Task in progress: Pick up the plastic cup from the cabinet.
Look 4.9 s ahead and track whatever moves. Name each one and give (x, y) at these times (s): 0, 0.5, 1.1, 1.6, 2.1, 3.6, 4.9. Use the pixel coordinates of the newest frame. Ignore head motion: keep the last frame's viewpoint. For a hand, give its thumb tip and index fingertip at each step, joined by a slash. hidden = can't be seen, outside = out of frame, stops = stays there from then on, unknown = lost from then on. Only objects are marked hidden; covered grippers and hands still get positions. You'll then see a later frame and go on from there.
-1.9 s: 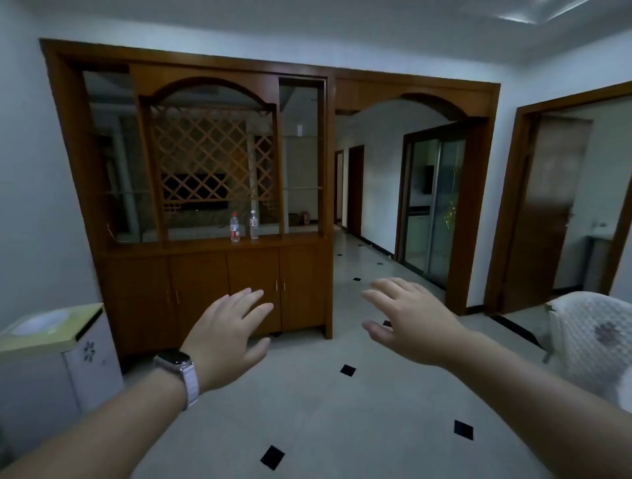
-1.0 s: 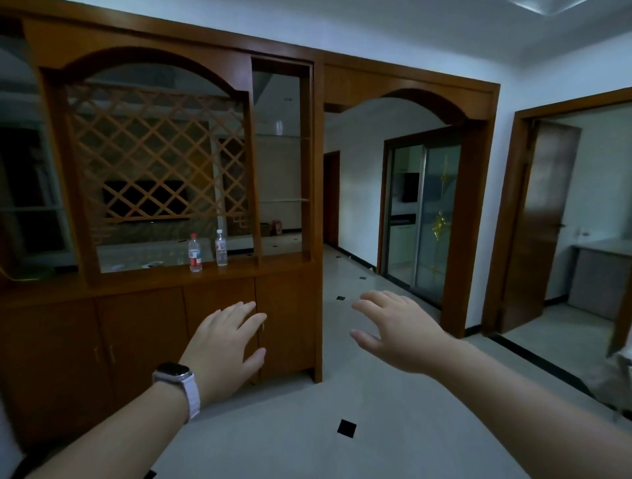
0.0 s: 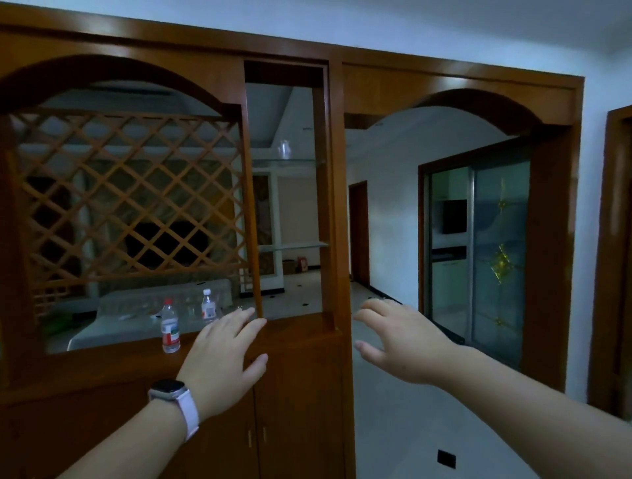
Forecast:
clear plastic cup: (285, 150) (285, 150) (285, 150) (285, 150) (285, 150) (290, 146) (299, 170)
left hand: (266, 356)/(263, 320) (272, 286)/(269, 268) (285, 240)/(281, 228) (277, 201)/(275, 188) (277, 161)/(276, 151) (290, 140)/(284, 137) (301, 168)/(295, 164)
right hand: (352, 340)/(350, 314) (334, 272)/(335, 260) (331, 240)/(329, 231) (303, 204)/(301, 195) (296, 170)/(297, 158) (288, 144)/(289, 145) (300, 176)/(296, 174)

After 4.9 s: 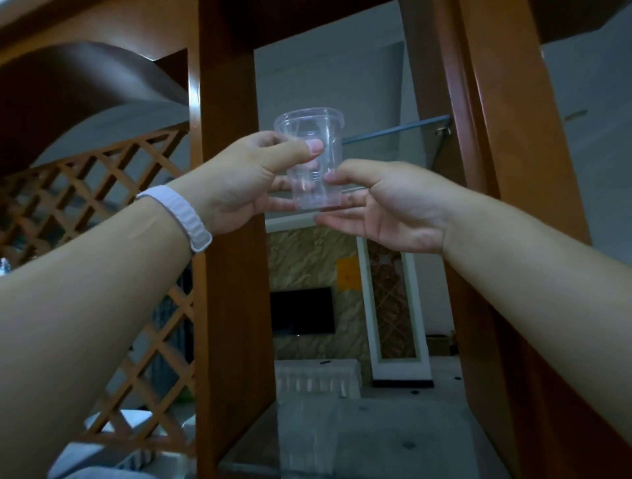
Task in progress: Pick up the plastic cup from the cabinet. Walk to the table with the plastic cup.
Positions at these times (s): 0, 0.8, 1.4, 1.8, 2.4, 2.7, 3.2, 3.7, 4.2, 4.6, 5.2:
clear plastic cup: (312, 159) (295, 275) (185, 425) outside hidden hidden hidden hidden hidden hidden hidden
left hand: (323, 150)/(316, 149) (304, 273)/(298, 253) (178, 441)/(194, 381) outside unknown
right hand: (326, 184)/(313, 180) (304, 301)/(286, 289) (197, 462)/(183, 434) outside unknown

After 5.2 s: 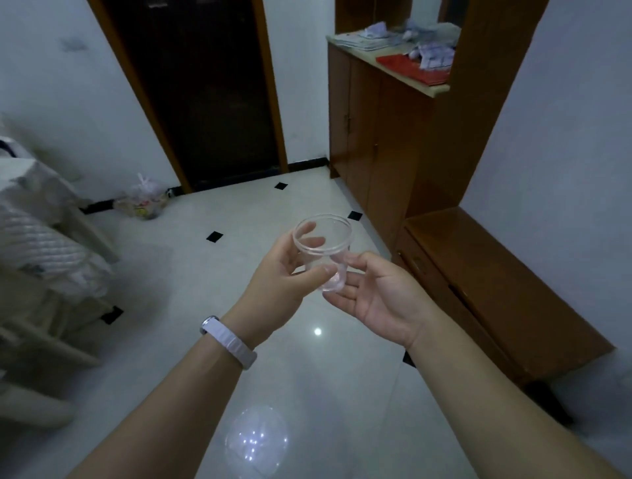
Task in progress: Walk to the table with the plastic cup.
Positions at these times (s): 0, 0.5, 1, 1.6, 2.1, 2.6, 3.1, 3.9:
clear plastic cup: (325, 251) (241, 201) (190, 139) (192, 107) (175, 86) (128, 80) (91, 76) (45, 61)
left hand: (334, 269)/(318, 223) (246, 207)/(231, 182) (190, 141)/(180, 122) (195, 108)/(185, 94) (180, 86)/(167, 77) (132, 80)/(123, 74) (94, 75)/(84, 70) (53, 62)/(38, 58)
right hand: (344, 261)/(328, 258) (257, 205)/(247, 210) (202, 141)/(201, 150) (202, 109)/(197, 116) (184, 87)/(178, 94) (134, 78)/(132, 88) (98, 75)/(94, 81) (52, 57)/(45, 68)

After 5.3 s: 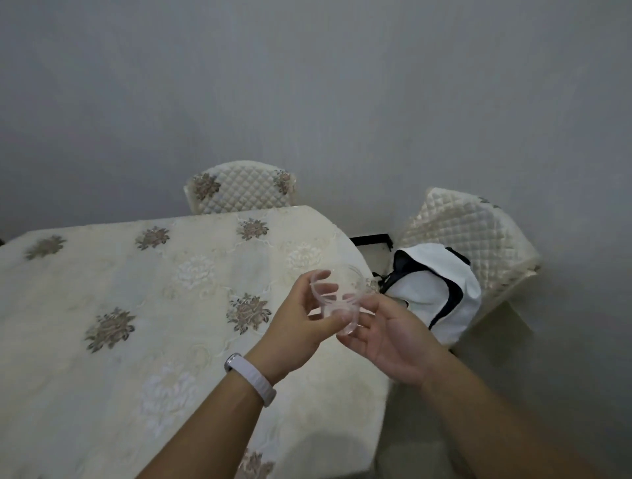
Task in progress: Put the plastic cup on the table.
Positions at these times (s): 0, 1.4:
clear plastic cup: (341, 297) (282, 292)
left hand: (347, 315)/(332, 275) (289, 303)/(276, 282)
right hand: (352, 304)/(338, 302) (293, 297)/(282, 288)

